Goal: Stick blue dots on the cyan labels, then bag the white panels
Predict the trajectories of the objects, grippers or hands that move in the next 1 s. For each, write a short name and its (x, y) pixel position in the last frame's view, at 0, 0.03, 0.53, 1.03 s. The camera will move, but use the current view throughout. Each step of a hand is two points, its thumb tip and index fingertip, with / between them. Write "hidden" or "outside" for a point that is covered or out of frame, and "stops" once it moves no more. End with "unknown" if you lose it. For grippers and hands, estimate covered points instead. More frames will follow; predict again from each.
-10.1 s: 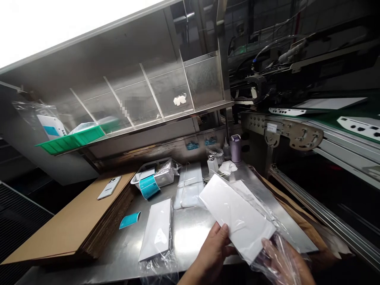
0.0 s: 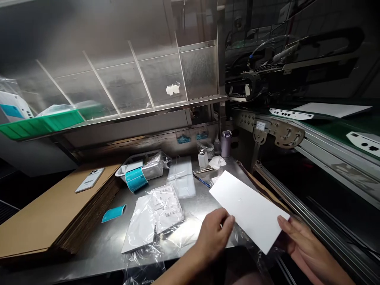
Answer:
white plastic panel: (249, 210) (248, 210) (244, 214) (245, 216)
left hand: (235, 220)/(239, 229) (234, 217)/(236, 227) (230, 211)/(236, 210) (230, 213)/(238, 211)
right hand: (279, 217)/(268, 207) (278, 218)/(267, 207) (292, 212)/(285, 209) (297, 244)/(286, 232)

